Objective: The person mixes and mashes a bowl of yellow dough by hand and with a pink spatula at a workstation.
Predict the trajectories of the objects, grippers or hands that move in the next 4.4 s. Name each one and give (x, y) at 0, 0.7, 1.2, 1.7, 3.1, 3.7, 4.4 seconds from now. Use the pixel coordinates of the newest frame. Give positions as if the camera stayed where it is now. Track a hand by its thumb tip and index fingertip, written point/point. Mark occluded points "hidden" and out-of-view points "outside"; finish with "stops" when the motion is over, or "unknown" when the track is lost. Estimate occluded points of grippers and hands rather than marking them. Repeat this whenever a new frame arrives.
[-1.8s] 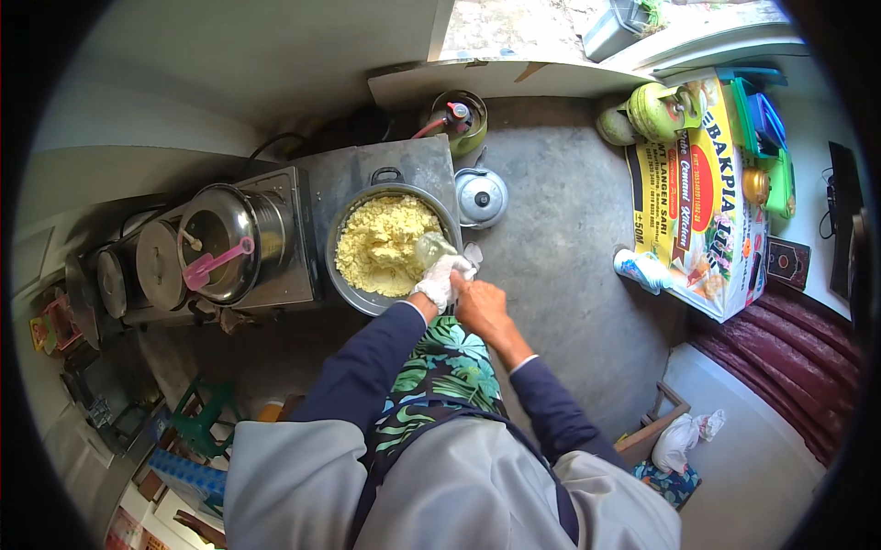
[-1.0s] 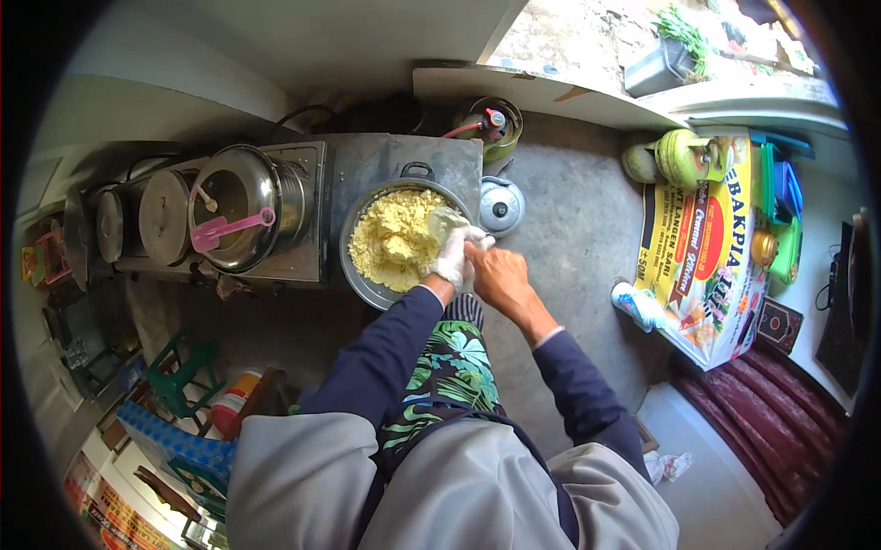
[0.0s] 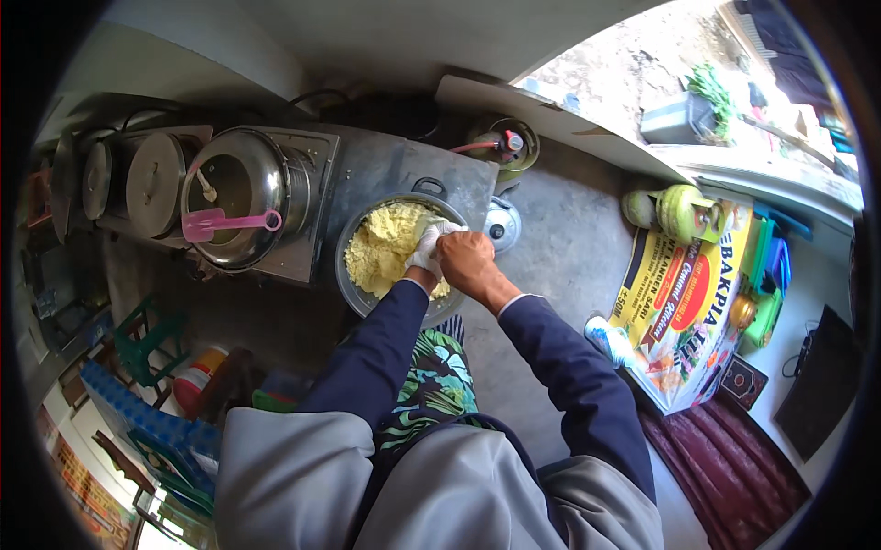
clear glass bottle: (432, 228) (397, 221) (405, 237) (374, 233) (364, 262) (370, 269) (397, 279)
left hand: (454, 223)/(460, 230) (435, 213)/(439, 218) (430, 235)/(438, 244) (398, 226)/(413, 227) (393, 247)/(394, 255) (403, 257)/(409, 260) (428, 262)/(438, 265)
right hand: (452, 253)/(454, 251) (442, 243)/(431, 238) (437, 275)/(428, 254) (391, 262)/(395, 254) (387, 291)/(381, 279) (398, 301)/(392, 286) (426, 307)/(421, 298)

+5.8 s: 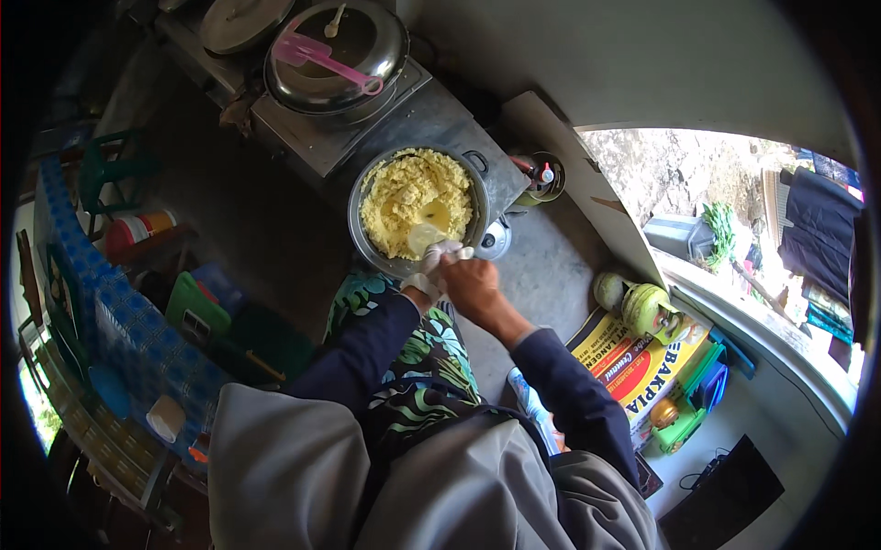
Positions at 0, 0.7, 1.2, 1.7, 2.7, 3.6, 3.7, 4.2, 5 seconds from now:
clear glass bottle: (428, 242) (390, 246) (387, 242) (376, 232) (392, 201) (395, 216) (406, 215) (381, 233) (382, 246)
pink spatula: (328, 62) (328, 62) (328, 62) (328, 62) (328, 62) (328, 62) (328, 62) (328, 62) (299, 95)
left hand: (455, 241)/(458, 245) (416, 247)/(422, 252) (418, 242)/(422, 246) (407, 244)/(408, 255) (415, 195)/(424, 199) (424, 225)/(427, 234) (438, 242)/(429, 249) (415, 252)/(414, 259) (388, 267)/(393, 269)
right hand: (451, 273)/(448, 261) (410, 279)/(406, 263) (414, 293)/(411, 263) (391, 291)/(397, 255) (418, 234)/(416, 224) (413, 255)/(415, 242) (422, 258)/(424, 243) (394, 273)/(399, 258) (348, 106)/(327, 89)

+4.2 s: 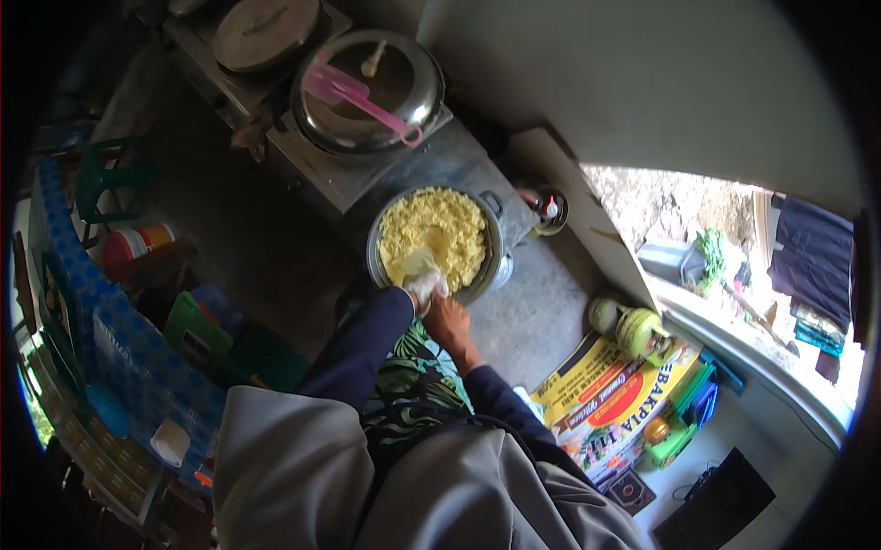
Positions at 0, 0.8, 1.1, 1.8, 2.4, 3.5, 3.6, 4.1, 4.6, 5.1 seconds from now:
clear glass bottle: (420, 267) (423, 281) (426, 287) (432, 283) (416, 286) (430, 287) stops
pink spatula: (363, 103) (380, 134) (495, 271) (460, 257) (452, 274) (449, 336) stops
left hand: (448, 288)/(445, 294) (427, 302)/(431, 304) (423, 314)/(421, 314) (425, 319)/(428, 308) (401, 322)/(403, 313) (441, 315)/(442, 321) stops
right hand: (432, 308)/(437, 294) (432, 154)/(416, 133) (506, 280)/(506, 274) (468, 270)/(464, 259) (460, 287)/(453, 281) (457, 307)/(462, 295) (454, 304)/(457, 293) (460, 288)/(458, 291) (478, 282)/(471, 285) (484, 285)/(477, 282)

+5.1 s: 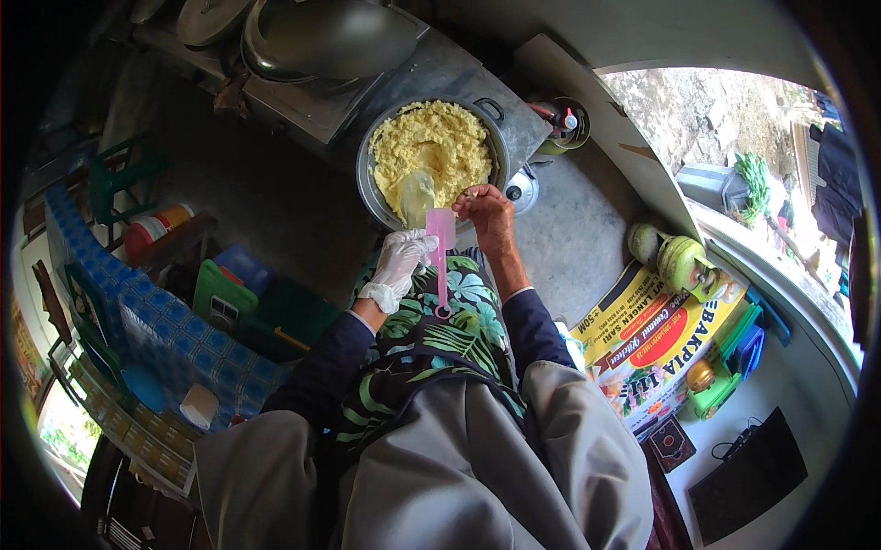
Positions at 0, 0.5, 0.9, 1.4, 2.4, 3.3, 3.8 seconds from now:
clear glass bottle: (416, 202) (416, 203) (413, 202) (420, 200) (407, 203) (398, 202) (394, 203)
pink spatula: (440, 256) (437, 255) (435, 251) (452, 239) (461, 145) (410, 119) (390, 128)
left hand: (435, 240)/(439, 241) (430, 239)/(432, 242) (428, 235)/(430, 236) (441, 224)/(444, 224) (404, 239)/(407, 232) stops
right hand: (478, 197)/(470, 194) (499, 182)/(477, 181) (645, 158)/(631, 145) (445, 257)/(443, 249) (463, 161)/(468, 158) (428, 120)/(420, 116) (402, 134)/(402, 130)

